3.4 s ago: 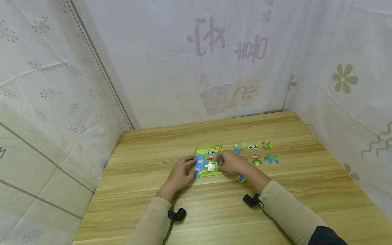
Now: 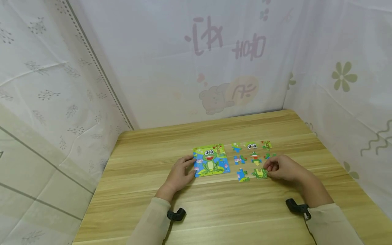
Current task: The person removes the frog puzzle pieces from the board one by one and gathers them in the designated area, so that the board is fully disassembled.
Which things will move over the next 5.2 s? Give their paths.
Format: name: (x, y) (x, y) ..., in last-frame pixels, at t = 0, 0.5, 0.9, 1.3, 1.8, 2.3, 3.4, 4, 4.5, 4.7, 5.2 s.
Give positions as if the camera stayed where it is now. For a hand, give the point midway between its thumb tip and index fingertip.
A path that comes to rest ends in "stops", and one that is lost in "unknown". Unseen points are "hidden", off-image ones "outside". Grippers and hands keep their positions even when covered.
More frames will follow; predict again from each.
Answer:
right hand: (263, 173) (263, 174) (262, 172) (248, 167) (229, 160) (221, 161) (218, 168) (219, 165) (219, 162) (220, 162) (223, 160)

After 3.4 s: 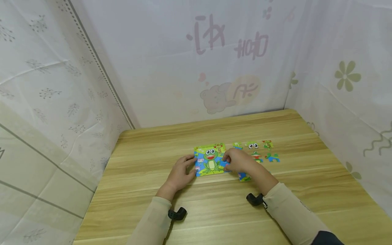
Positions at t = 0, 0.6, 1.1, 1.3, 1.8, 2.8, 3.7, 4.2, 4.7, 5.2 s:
blue pond corner puzzle piece: (224, 166) (224, 165) (225, 165) (224, 164) (224, 162) (250, 161) (277, 170) stops
right hand: (220, 167) (220, 165) (221, 162) (221, 162) (224, 160) (251, 158) (277, 167) stops

